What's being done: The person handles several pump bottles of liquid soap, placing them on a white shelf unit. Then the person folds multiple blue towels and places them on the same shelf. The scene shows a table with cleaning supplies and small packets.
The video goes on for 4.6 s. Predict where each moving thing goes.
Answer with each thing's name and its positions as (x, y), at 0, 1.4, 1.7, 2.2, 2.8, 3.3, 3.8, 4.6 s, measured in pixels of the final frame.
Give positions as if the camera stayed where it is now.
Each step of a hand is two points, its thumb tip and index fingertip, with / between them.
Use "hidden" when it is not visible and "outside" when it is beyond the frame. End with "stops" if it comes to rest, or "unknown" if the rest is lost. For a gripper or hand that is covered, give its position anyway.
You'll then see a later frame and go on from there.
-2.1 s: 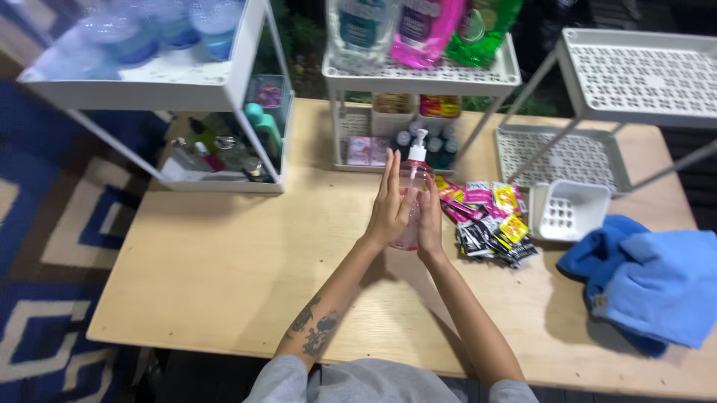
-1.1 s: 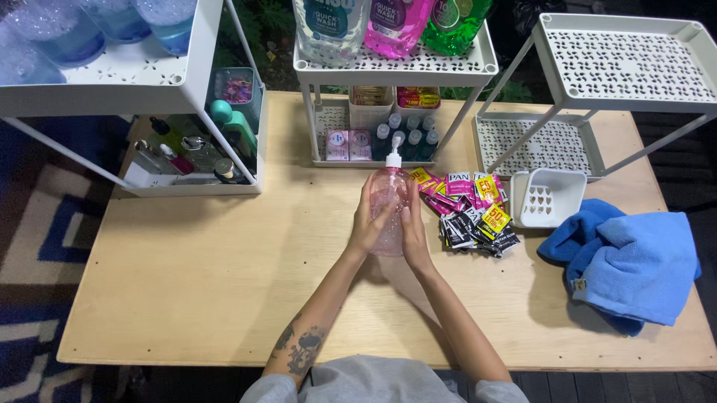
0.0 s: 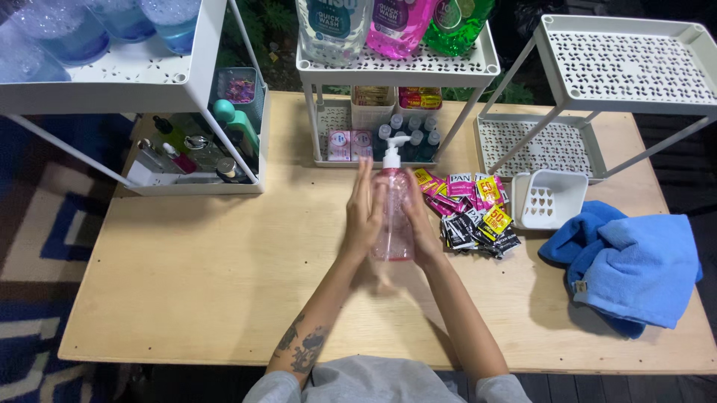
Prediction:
pink pump bottle: (392, 213) (377, 213) (378, 222) (371, 205) (409, 197) (407, 200) (418, 198) (396, 203)
left hand: (379, 188)/(366, 162) (366, 192)/(366, 173) (368, 197)/(371, 175) (341, 177)/(361, 157) (414, 231)/(395, 193) (431, 208)/(416, 165) (411, 226)/(409, 197) (384, 191)/(393, 182)
right hand: (405, 198)/(410, 169) (408, 204)/(408, 175) (382, 209)/(398, 171) (385, 244)/(399, 209) (421, 196)/(424, 172) (424, 199)/(418, 176) (440, 192)/(435, 169) (408, 185)/(415, 153)

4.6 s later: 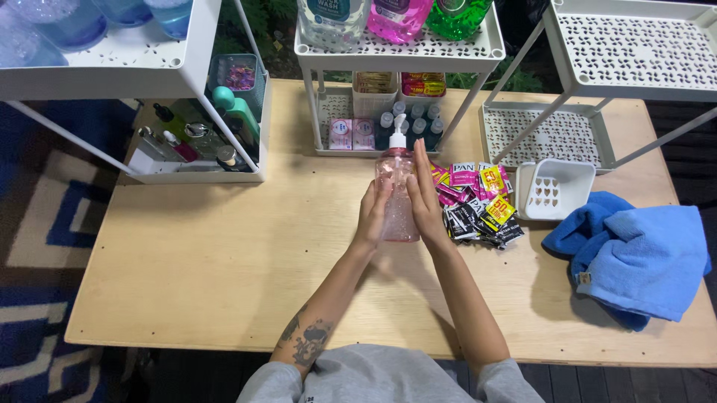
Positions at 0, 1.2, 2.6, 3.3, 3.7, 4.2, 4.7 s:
pink pump bottle: (398, 194) (278, 147) outside (102, 8) stops
light blue towel: (646, 261) (646, 261) (646, 261) (646, 261) (646, 261) (685, 243) (689, 238)
left hand: (385, 181)/(395, 172) (289, 170)/(245, 115) (121, 0)/outside (395, 148)/(386, 125) (517, 205)/(515, 181) (591, 232)/(601, 201) (619, 250)/(626, 205)
right hand: (410, 175)/(417, 142) (396, 230)/(375, 217) (383, 215)/(364, 216) (434, 207)/(420, 198) (552, 228)/(553, 213) (636, 237)/(651, 224) (673, 256)/(705, 229)

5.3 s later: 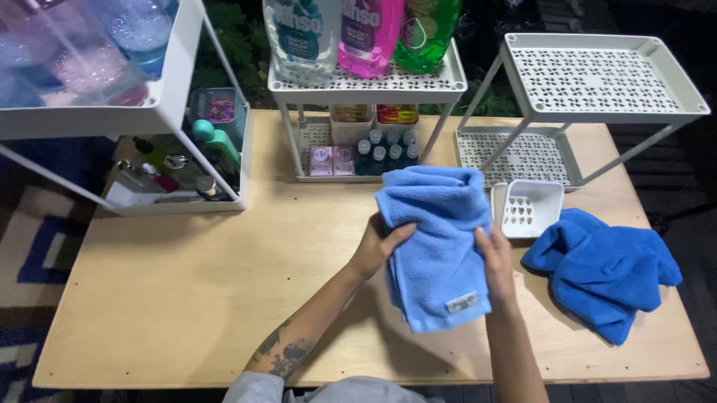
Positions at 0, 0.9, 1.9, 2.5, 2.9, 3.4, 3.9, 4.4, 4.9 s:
light blue towel: (437, 246) (339, 270) (331, 273) (308, 279) (307, 283) (310, 281) (312, 277) (313, 278) (299, 277)
left hand: (413, 228)/(414, 211) (303, 241)/(288, 225) (269, 245)/(266, 229) (231, 274)/(221, 271) (229, 283)/(215, 290) (234, 284)/(223, 287) (238, 299)/(226, 315) (239, 307)/(238, 318) (218, 284)/(222, 287)
right hand: (476, 230)/(468, 213) (383, 254)/(404, 223) (406, 258)/(412, 224) (408, 257)/(417, 230) (400, 290)/(412, 264) (409, 287)/(419, 260) (414, 299)/(432, 302) (418, 302)/(435, 301) (411, 295)/(412, 290)

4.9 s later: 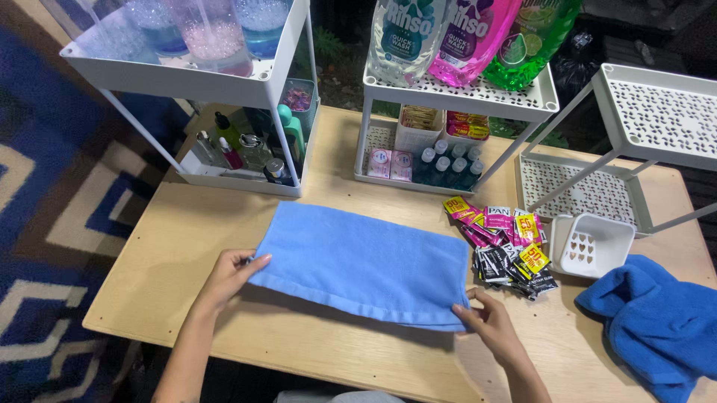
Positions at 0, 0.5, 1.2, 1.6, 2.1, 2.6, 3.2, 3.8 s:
light blue towel: (363, 264) (368, 235) (359, 252) (356, 251) (358, 256) (354, 260) (352, 258) (330, 260)
left hand: (269, 259)/(271, 264) (266, 210)/(267, 213) (259, 285)/(247, 257) (311, 249)/(287, 218) (270, 245)/(258, 243) (287, 211)/(273, 192) (275, 242)/(260, 239) (253, 262)/(239, 237)
right hand: (455, 308)/(455, 303) (485, 265)/(480, 259) (457, 307)/(470, 275) (408, 261)/(416, 234) (451, 295)/(458, 266) (414, 266)/(419, 238) (393, 259)/(396, 229) (412, 233)/(415, 223)

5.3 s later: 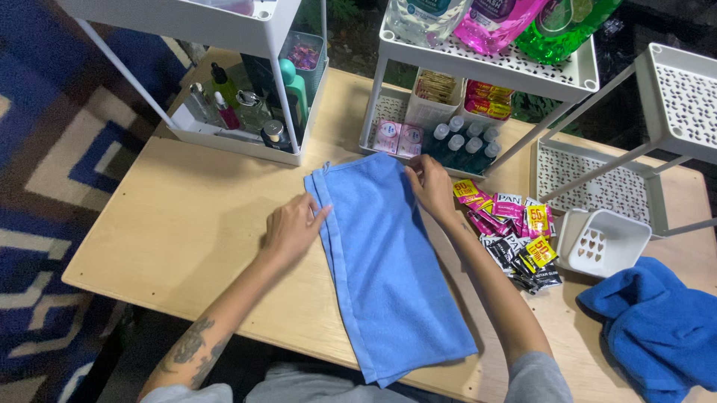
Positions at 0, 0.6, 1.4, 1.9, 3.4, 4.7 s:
light blue towel: (387, 269) (392, 269) (390, 260) (375, 267) (373, 279) (370, 243)
left hand: (332, 212)/(314, 213) (336, 178)/(312, 166) (393, 385)/(392, 333) (350, 357)/(354, 341) (335, 352)/(372, 341) (338, 283)/(326, 262)
right hand: (405, 172)/(414, 166) (392, 163)/(405, 139) (461, 285)/(464, 270) (447, 334)/(423, 320) (454, 385)/(397, 347) (419, 259)/(428, 237)

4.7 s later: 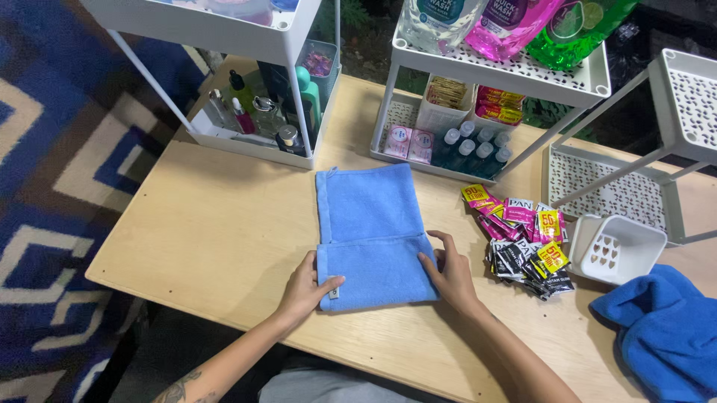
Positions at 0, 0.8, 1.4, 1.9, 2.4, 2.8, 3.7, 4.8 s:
light blue towel: (373, 238) (374, 234) (365, 196) (363, 197) (298, 207) (232, 213) (267, 202) (267, 202)
dark blue towel: (665, 332) (665, 332) (665, 332) (665, 332) (665, 332) (665, 332) outside (652, 222)
left hand: (341, 278)/(330, 258) (333, 304)/(348, 260) (336, 197)/(336, 193) (331, 192)/(312, 189) (259, 187)/(250, 178) (238, 198)/(199, 171) (656, 309)/(697, 298) (536, 163)/(562, 148)
right hand: (421, 255)/(430, 233) (437, 300)/(412, 265) (407, 167)/(411, 166) (402, 177)/(418, 181) (340, 202)/(344, 194) (295, 202)/(307, 177) (675, 348)/outside (597, 257)/(597, 222)

